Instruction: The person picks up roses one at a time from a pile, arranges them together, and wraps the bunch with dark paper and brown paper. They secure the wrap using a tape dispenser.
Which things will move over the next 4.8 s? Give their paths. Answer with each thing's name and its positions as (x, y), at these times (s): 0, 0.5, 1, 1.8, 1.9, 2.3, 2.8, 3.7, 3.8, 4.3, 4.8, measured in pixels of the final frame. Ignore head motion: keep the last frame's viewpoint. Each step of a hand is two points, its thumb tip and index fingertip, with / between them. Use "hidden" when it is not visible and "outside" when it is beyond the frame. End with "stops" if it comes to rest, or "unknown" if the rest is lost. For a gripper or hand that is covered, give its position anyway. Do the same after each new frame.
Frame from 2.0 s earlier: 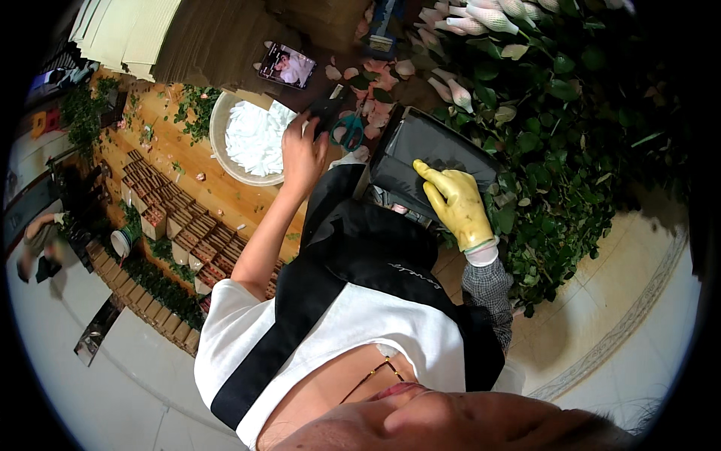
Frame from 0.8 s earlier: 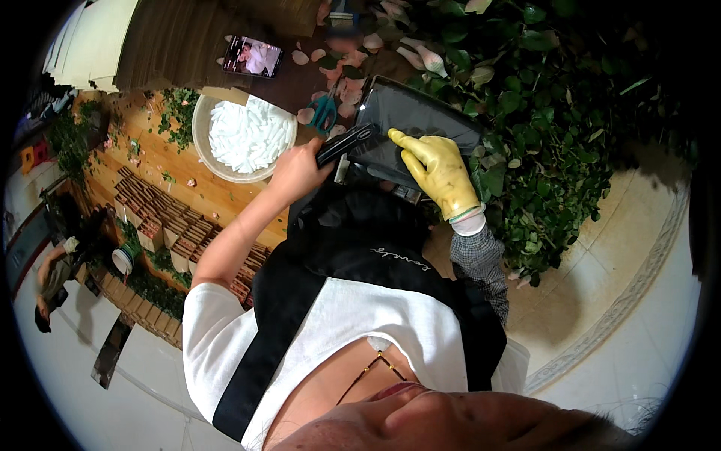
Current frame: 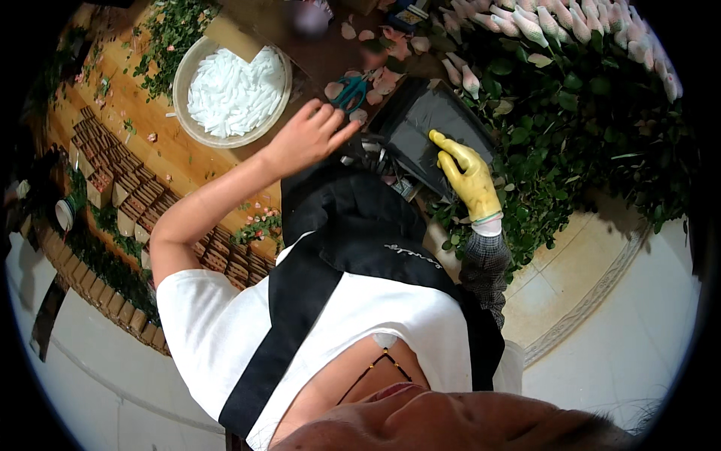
black stapler: (354, 144) (340, 110) (354, 125) (345, 221) (346, 201) (271, 210) (261, 209) (293, 206) (289, 204) (296, 206) (294, 211)
silver staple strip: hidden hidden hidden hidden hidden hidden hidden hidden hidden (346, 189) (316, 202)
left hand: (326, 139)/(360, 120) (317, 106)/(342, 89) (339, 153)/(349, 110) (351, 242)/(351, 230) (328, 230)/(327, 226) (277, 207)/(269, 204) (243, 178)/(264, 183) (302, 193)/(305, 191) (299, 191)/(301, 189) (316, 200)/(309, 192) (318, 208)/(302, 195)
right hand: (442, 156)/(437, 136) (440, 157)/(433, 139) (439, 178)/(453, 135) (368, 185)/(344, 182) (392, 174)/(366, 162) (288, 211)/(285, 204) (298, 277)/(297, 239) (378, 141)/(387, 147) (380, 150)/(388, 158) (350, 196)/(340, 191) (325, 201)/(315, 196)

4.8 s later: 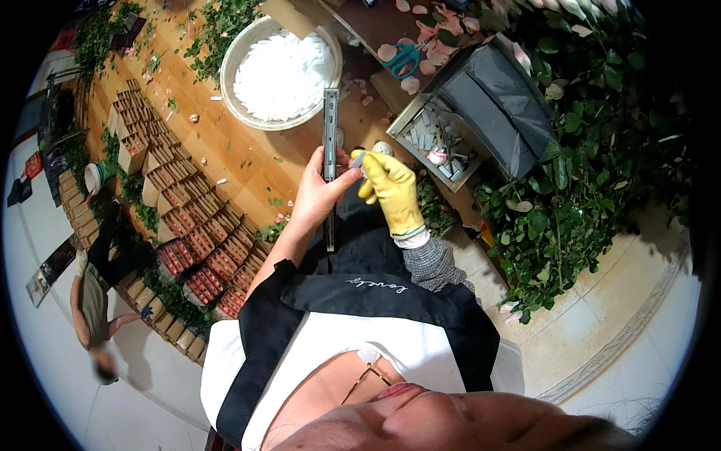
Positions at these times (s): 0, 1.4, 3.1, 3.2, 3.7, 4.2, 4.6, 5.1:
black stapler: (330, 169) (322, 188) (291, 182) (280, 167) (246, 136) (253, 137) (254, 146) (266, 166)
silver staple strip: (357, 161) (339, 137) hidden hidden hidden hidden hidden (291, 165)
left hand: (358, 166)/(342, 154) (349, 182)/(340, 161) (307, 182)/(303, 174) (294, 167)/(290, 161) (258, 138)/(253, 137) (262, 137)/(257, 135) (267, 147)/(261, 145) (285, 172)/(279, 160)
right hand: (368, 159)/(357, 156) (348, 157)/(352, 147) (333, 177)/(336, 144) (351, 157)/(359, 139) (347, 85)/(350, 82) (352, 75)/(356, 74) (354, 103)/(356, 102) (300, 158)/(294, 151)

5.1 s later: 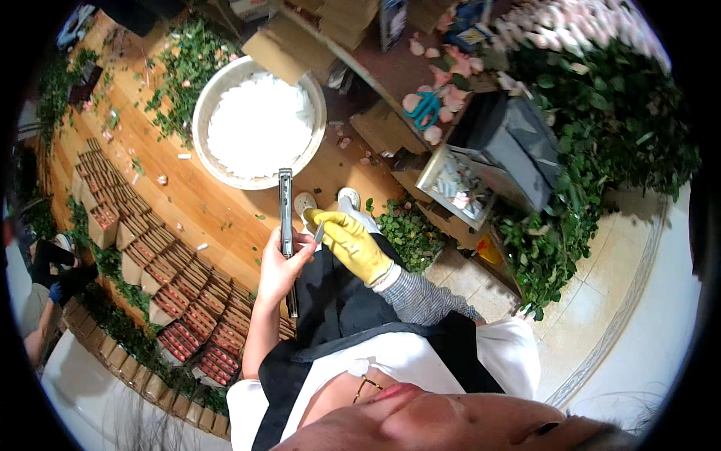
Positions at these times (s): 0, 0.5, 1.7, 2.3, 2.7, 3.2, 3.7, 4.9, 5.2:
black stapler: (287, 239) (352, 231) (383, 235) (367, 236) (366, 236) (382, 220) (363, 205) (372, 236) (379, 242)
silver staple strip: (319, 235) (388, 231) hidden hidden hidden hidden hidden hidden hidden
silver staple strip: hidden hidden hidden hidden hidden hidden (457, 192) (401, 248) (462, 202)
left hand: (312, 243)/(301, 230) (387, 241)/(367, 231) (402, 251)/(386, 233) (386, 245)/(374, 236) (385, 243)/(373, 237) (400, 229)/(389, 222) (386, 206)/(375, 201) (402, 251)/(380, 235) (404, 253)/(383, 239)
right hand: (328, 226)/(318, 219) (404, 231)/(395, 220) (446, 216)/(455, 201) (441, 173)/(448, 164) (435, 166)/(444, 161) (456, 185)/(452, 184) (461, 202)/(461, 197) (419, 247)/(417, 237) (473, 205)/(477, 195)

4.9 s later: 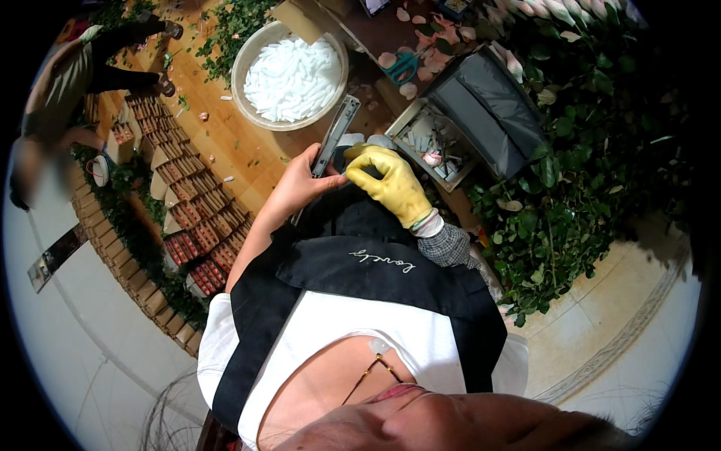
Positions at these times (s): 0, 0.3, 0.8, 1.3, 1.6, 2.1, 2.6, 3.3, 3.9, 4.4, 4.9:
black stapler: (322, 160) (329, 168) (334, 176) (321, 184) (288, 192) (241, 189) (254, 190) (235, 211) (241, 227) (241, 221) (218, 219)
silver staple strip: (342, 174) (372, 128) (371, 133) hidden hidden hidden hidden hidden hidden hidden hidden
left hand: (346, 178)/(332, 162) (347, 181)/(337, 168) (350, 191)/(342, 175) (340, 193)/(330, 179) (303, 194)/(299, 186) (230, 181)/(248, 182) (241, 187)/(255, 184) (220, 206)/(238, 203) (228, 227)/(243, 221) (228, 221)/(243, 217) (205, 217)/(223, 211)
right hand: (354, 173)/(355, 166) (383, 132)/(388, 124) (380, 132)/(387, 125) (358, 148)/(363, 114) (332, 145)/(338, 118) (343, 138)/(351, 127) (341, 116)/(341, 112) (364, 144)/(365, 139) (328, 157)/(324, 151) (329, 151)/(328, 148) (356, 165)/(360, 157)

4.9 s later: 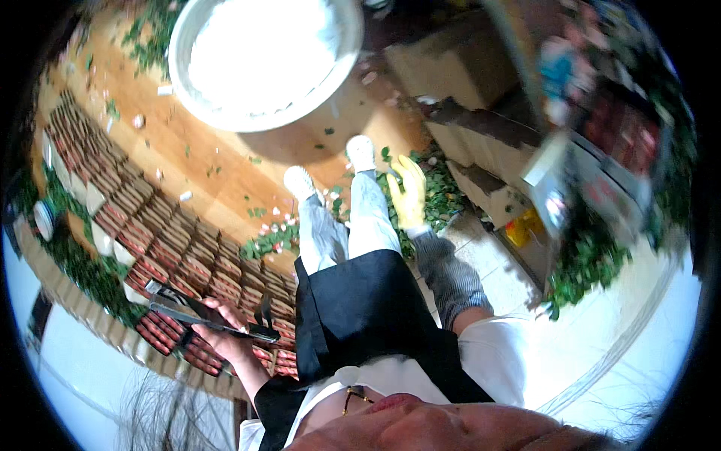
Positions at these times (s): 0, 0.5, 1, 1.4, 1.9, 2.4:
black stapler: (210, 317) (266, 332) (447, 313) (485, 271) (465, 251) (580, 262)
left hand: (189, 324)/(210, 299) (211, 334)/(272, 299) (309, 254)/(393, 239) (466, 283)/(467, 230) (481, 283)/(434, 250) (527, 268)/(539, 213)
right hand: (391, 177)/(396, 166) (554, 204)/(575, 194) (541, 337)/(511, 299) (529, 271)/(502, 248) (576, 319)/(593, 205) (632, 301)/(643, 212)

